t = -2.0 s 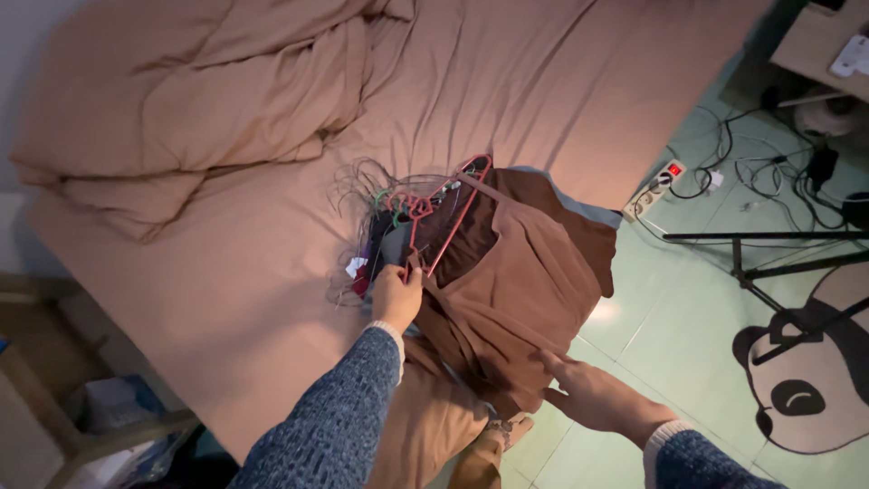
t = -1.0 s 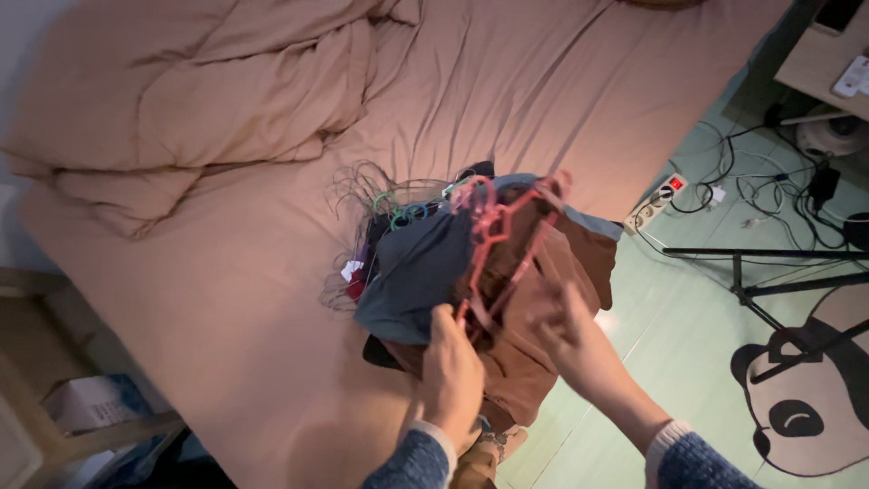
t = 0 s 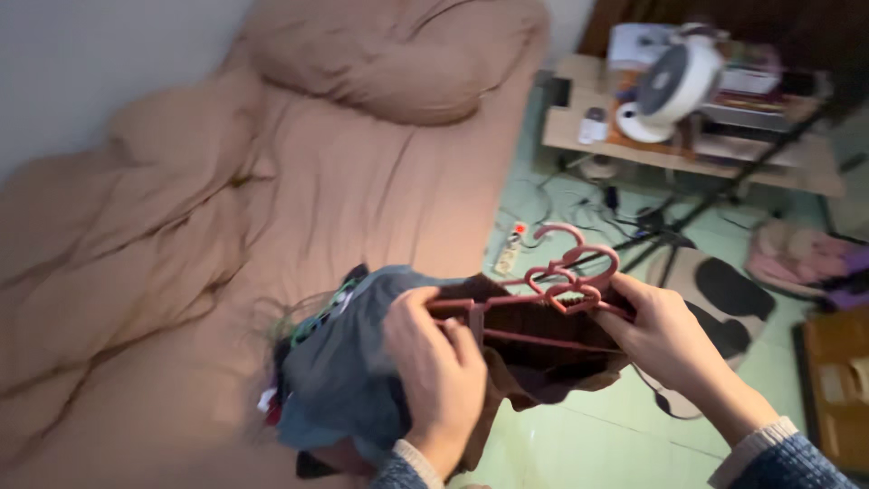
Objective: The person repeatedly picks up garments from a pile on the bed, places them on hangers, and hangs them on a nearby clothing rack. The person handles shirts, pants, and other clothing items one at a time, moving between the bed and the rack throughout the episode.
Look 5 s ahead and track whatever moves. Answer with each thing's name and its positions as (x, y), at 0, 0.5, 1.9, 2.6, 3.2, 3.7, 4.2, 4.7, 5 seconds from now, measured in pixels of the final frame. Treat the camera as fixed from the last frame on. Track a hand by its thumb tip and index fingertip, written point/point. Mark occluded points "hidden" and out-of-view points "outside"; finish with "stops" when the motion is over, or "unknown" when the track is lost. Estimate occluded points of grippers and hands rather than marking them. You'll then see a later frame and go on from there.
brown camisole on pink hanger: (516, 353) (631, 343) outside outside hidden hidden hidden hidden hidden
dark brown pants on pink hanger: (570, 353) (725, 447) outside hidden hidden hidden hidden hidden hidden
left hand: (453, 324)/(438, 298) outside/(837, 367) unknown
right hand: (590, 311)/(584, 290) (833, 379)/(840, 363) unknown

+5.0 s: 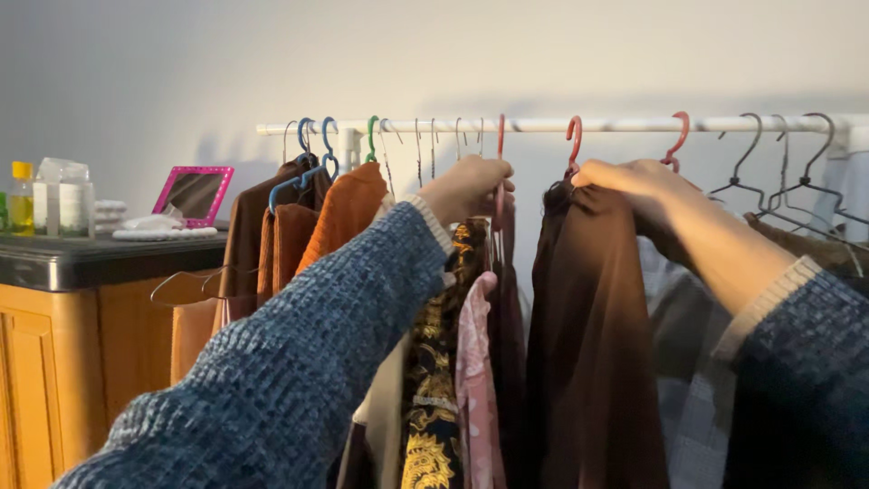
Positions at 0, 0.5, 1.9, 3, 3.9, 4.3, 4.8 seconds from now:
brown camisole on pink hanger: (506, 353) (512, 349) (490, 427) (490, 427) hidden hidden hidden
dark brown pants on pink hanger: (591, 340) (549, 327) (530, 419) (530, 419) hidden hidden hidden
left hand: (510, 168)/(513, 183) (506, 174)/(512, 186) (526, 216)/(477, 196) outside unknown
right hand: (582, 178)/(576, 200) (532, 141)/(529, 155) (538, 206)/(548, 215) outside unknown

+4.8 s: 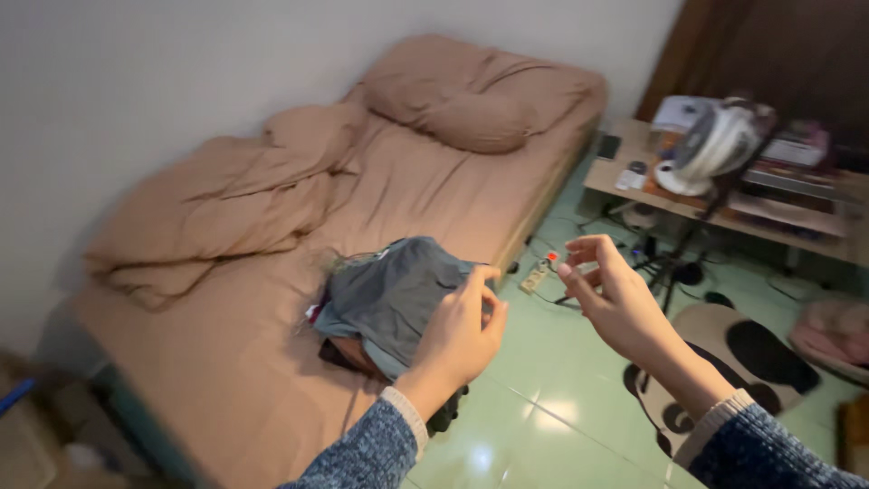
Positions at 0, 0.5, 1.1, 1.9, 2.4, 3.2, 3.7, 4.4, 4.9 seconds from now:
gray shirt on blue hanger: (401, 299) (401, 299) (401, 299) (401, 299) (388, 312) (386, 306) (382, 319) stops
blue-gray pants on wire hanger: (360, 340) (360, 340) (360, 340) (360, 340) (360, 340) (360, 340) (362, 281) (370, 288) (361, 279)
left hand: (505, 306)/(495, 276) (436, 356)/(429, 346) (392, 364)/(388, 363) (368, 326)/(359, 325) (365, 323)/(366, 326) (387, 289)/(401, 297) (387, 298)/(397, 298) stops
right hand: (562, 271)/(570, 251) (493, 278)/(496, 263) (456, 321)/(457, 311) (422, 311)/(419, 305) (408, 283)/(406, 270) (399, 286)/(394, 280) (396, 277)/(389, 261) (403, 283)/(401, 276) (398, 280)/(397, 272)

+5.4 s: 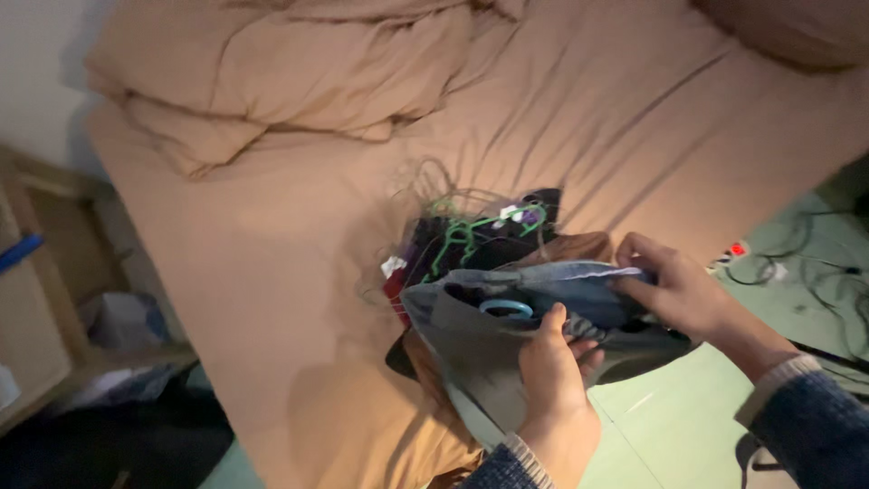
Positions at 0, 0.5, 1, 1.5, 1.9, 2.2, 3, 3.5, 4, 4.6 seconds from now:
gray shirt on blue hanger: (509, 360) (670, 466) outside hidden hidden hidden hidden hidden hidden hidden
blue-gray pants on wire hanger: (584, 292) outside outside hidden hidden hidden hidden hidden hidden hidden
left hand: (556, 309)/(567, 322) outside unknown
right hand: (615, 282)/(622, 271) outside unknown

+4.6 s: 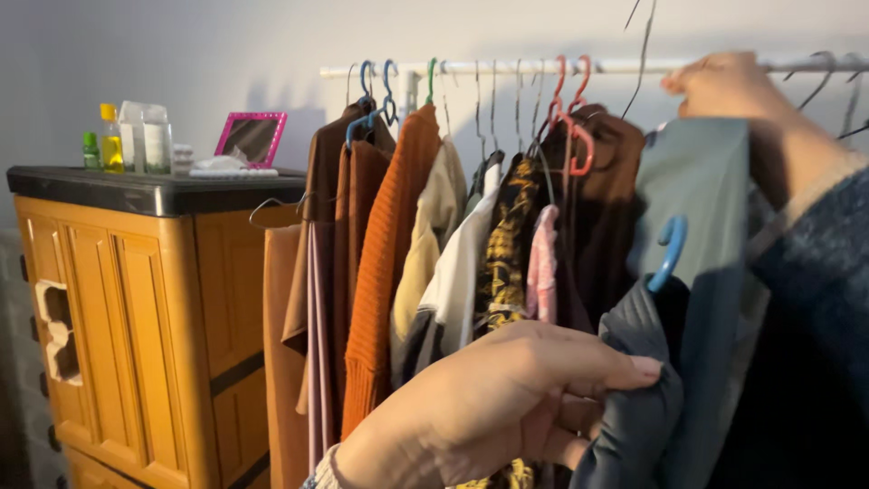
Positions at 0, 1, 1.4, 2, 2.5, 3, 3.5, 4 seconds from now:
gray shirt on blue hanger: (631, 421) (670, 392) (852, 328) (814, 304) (674, 257) (640, 297) (626, 318) (618, 248)
blue-gray pants on wire hanger: (699, 272) (575, 329) stops
left hand: (629, 368)/(636, 394) (699, 246)/(692, 281) (809, 69)/(848, 77) (759, 122)/(761, 146) (672, 230)/(661, 231) (654, 237)/(642, 241) (634, 259)/(628, 252) (599, 324)/(598, 309)
right hand: (678, 79)/(670, 87) (676, 98)/(692, 91) (848, 19)/(814, 58) (784, 142)/(787, 119) (679, 109)/(693, 84) (645, 145)/(649, 125) (618, 143)/(631, 119) (616, 256)/(671, 239)

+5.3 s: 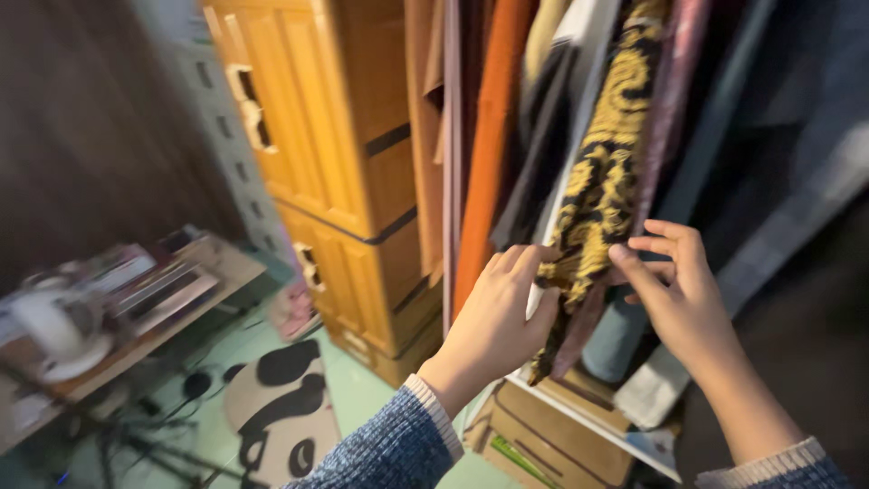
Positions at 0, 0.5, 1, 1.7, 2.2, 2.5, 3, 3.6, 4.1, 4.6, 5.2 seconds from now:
left hand: (555, 290)/(555, 253) (295, 447)/(277, 404) outside unknown
right hand: (620, 254)/(646, 226) (393, 362)/(412, 322) outside outside outside outside outside outside outside outside outside

